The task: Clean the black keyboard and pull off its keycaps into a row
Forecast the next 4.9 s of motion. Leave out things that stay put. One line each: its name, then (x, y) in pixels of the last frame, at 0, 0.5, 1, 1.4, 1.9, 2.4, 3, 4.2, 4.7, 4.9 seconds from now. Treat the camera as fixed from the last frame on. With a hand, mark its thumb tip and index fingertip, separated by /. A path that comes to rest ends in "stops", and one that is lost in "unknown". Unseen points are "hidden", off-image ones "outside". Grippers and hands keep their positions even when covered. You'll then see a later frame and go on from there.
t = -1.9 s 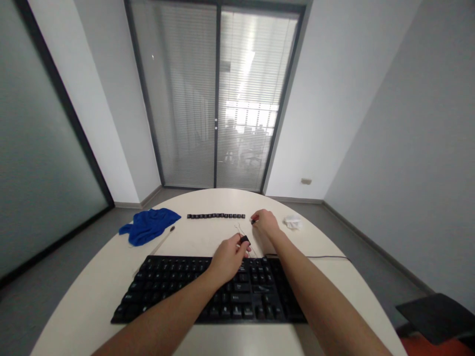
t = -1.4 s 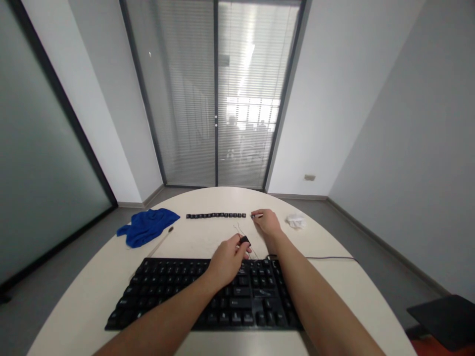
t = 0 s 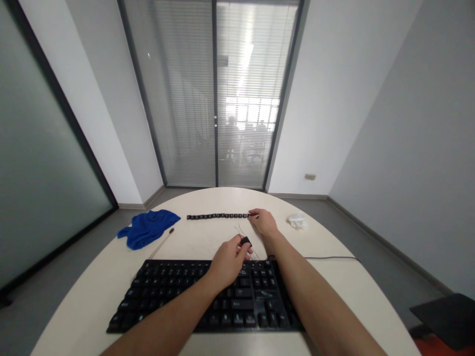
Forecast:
left hand: (250, 244)/(251, 248) (250, 244)/(251, 248) (250, 243)/(250, 248) (250, 244)/(250, 249) (252, 247)/(252, 251) (254, 251)/(254, 255) (254, 248)/(253, 255) (257, 252)/(256, 259) (254, 247)/(252, 252) (253, 246)/(251, 250)
right hand: (250, 218)/(249, 212) (250, 218)/(249, 214) (254, 222)/(255, 216) (265, 236)/(265, 234) (265, 254)/(265, 262) (261, 248)/(259, 256) (258, 250)/(253, 257) (268, 261)/(260, 263) (267, 261)/(258, 264) (261, 269)/(255, 260)

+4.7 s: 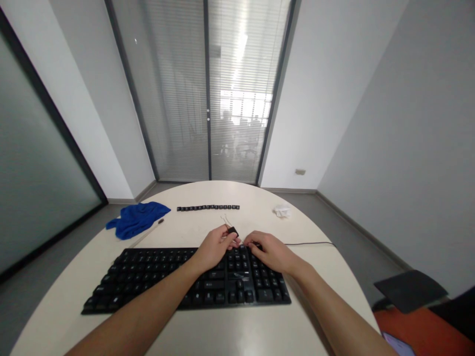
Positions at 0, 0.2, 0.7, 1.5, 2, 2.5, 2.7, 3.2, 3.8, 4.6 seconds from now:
black keycap: (242, 245) (241, 244) (239, 244) (259, 233) (256, 231) (253, 223) (251, 217) (247, 207) (244, 207) (242, 207)
right hand: (251, 246)/(243, 249) (245, 252)/(241, 245) (240, 249)/(239, 249) (261, 236)/(257, 234) (259, 234)/(255, 229) (258, 224)/(252, 222) (256, 218)/(251, 216) (251, 209)/(247, 207) (247, 209)/(243, 204) (245, 208)/(243, 204)

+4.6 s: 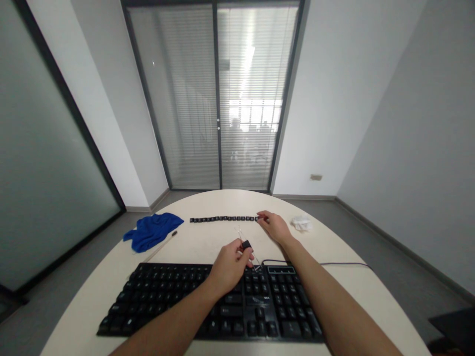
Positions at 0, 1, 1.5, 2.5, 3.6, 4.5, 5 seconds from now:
black keyboard: (216, 300) (216, 300) (264, 296) (291, 301) stops
wire keycap puller with black grip: (246, 245) (231, 236) (218, 224) (211, 233) (208, 246) (209, 252) (216, 241)
left hand: (253, 248)/(251, 254) (236, 236)/(238, 240) (226, 224)/(225, 230) (205, 226)/(209, 228) (197, 254)/(203, 250) (198, 265)/(206, 263) (206, 262)/(207, 257)
right hand: (260, 220)/(257, 215) (231, 306)/(226, 275) (286, 298)/(274, 265) (217, 241)/(214, 236) (205, 254)/(204, 249) (207, 263)/(205, 256) (211, 248)/(212, 243)

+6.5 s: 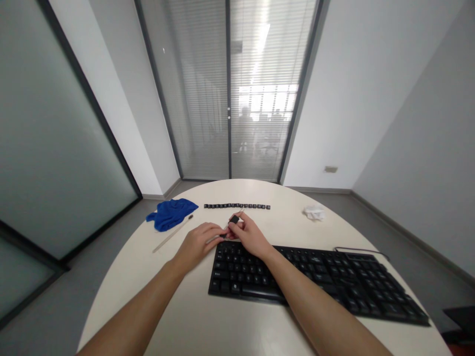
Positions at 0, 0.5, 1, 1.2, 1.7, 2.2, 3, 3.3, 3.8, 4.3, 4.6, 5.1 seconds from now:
wire keycap puller with black grip: (235, 220) (235, 219) (240, 216) (240, 216) (238, 218) (237, 218) (236, 219) (236, 219) (235, 219) (233, 225) (229, 230) (234, 230)
black keycap: (224, 235) (226, 237) (212, 216) (205, 209) stops
left hand: (222, 239)/(227, 233) (228, 243)/(232, 239) (215, 218)/(215, 217) (209, 211)/(208, 209) (204, 212)/(205, 210) (204, 212)/(205, 209) (204, 213)/(203, 215) (204, 213)/(204, 217) (204, 212)/(204, 216) (220, 222)/(221, 223) (216, 248)/(222, 243) (220, 260)/(223, 243)
right hand: (227, 224)/(232, 223) (227, 224)/(230, 224) (234, 219)/(236, 220) (234, 219)/(235, 220) (233, 221)/(233, 222) (232, 222)/(233, 224) (232, 222)/(232, 224) (232, 223)/(232, 224) (231, 223)/(231, 224) (230, 230)/(230, 227) (228, 237)/(225, 234) (231, 236)/(229, 242)

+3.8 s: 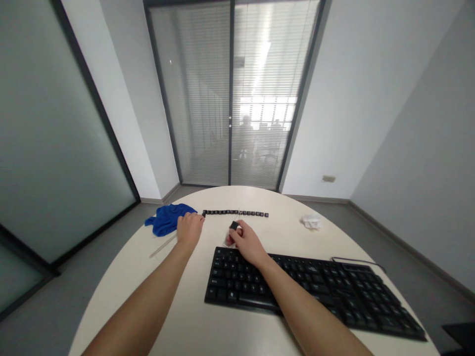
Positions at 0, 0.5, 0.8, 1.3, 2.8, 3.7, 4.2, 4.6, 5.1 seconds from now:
wire keycap puller with black grip: (234, 225) (232, 231) (228, 237) (232, 236) (242, 221) stops
black keycap: hidden hidden hidden (223, 252) (229, 234) (231, 233) (233, 236) (228, 228) (218, 198)
left hand: (203, 218)/(203, 222) (218, 228)/(219, 229) (214, 255)/(219, 250) (217, 267)/(220, 249) (230, 238)/(230, 237) (229, 236)/(235, 230) (232, 240)/(236, 237) (229, 231)/(230, 228) (218, 200)/(217, 196)
right hand: (230, 230)/(230, 231) (228, 236)/(228, 233) (226, 243)/(223, 240) (229, 243)/(226, 249) (237, 222)/(233, 226) (239, 221)/(235, 220) (237, 224)/(237, 225) stops

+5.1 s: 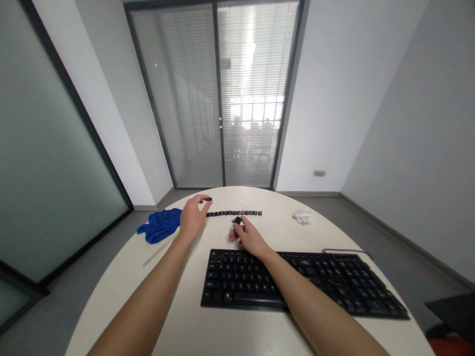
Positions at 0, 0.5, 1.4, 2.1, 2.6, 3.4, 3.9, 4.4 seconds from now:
wire keycap puller with black grip: (237, 221) (237, 221) (237, 222) (237, 222) (235, 222) (225, 245) (226, 241) (235, 231)
black keycap: (209, 200) (199, 216) stops
left hand: (210, 202)/(209, 198) (203, 216)/(203, 213) (201, 219)/(201, 215) (201, 219)/(201, 216) (200, 219)/(201, 215) (217, 253)/(221, 245) (218, 265)/(220, 252) (219, 265)/(221, 250)
right hand: (233, 223)/(232, 224) (233, 224)/(232, 224) (232, 225)/(232, 225) (232, 225)/(232, 225) (229, 226)/(230, 229) (223, 253)/(226, 252) (222, 249)/(228, 255) (227, 236)/(227, 246)

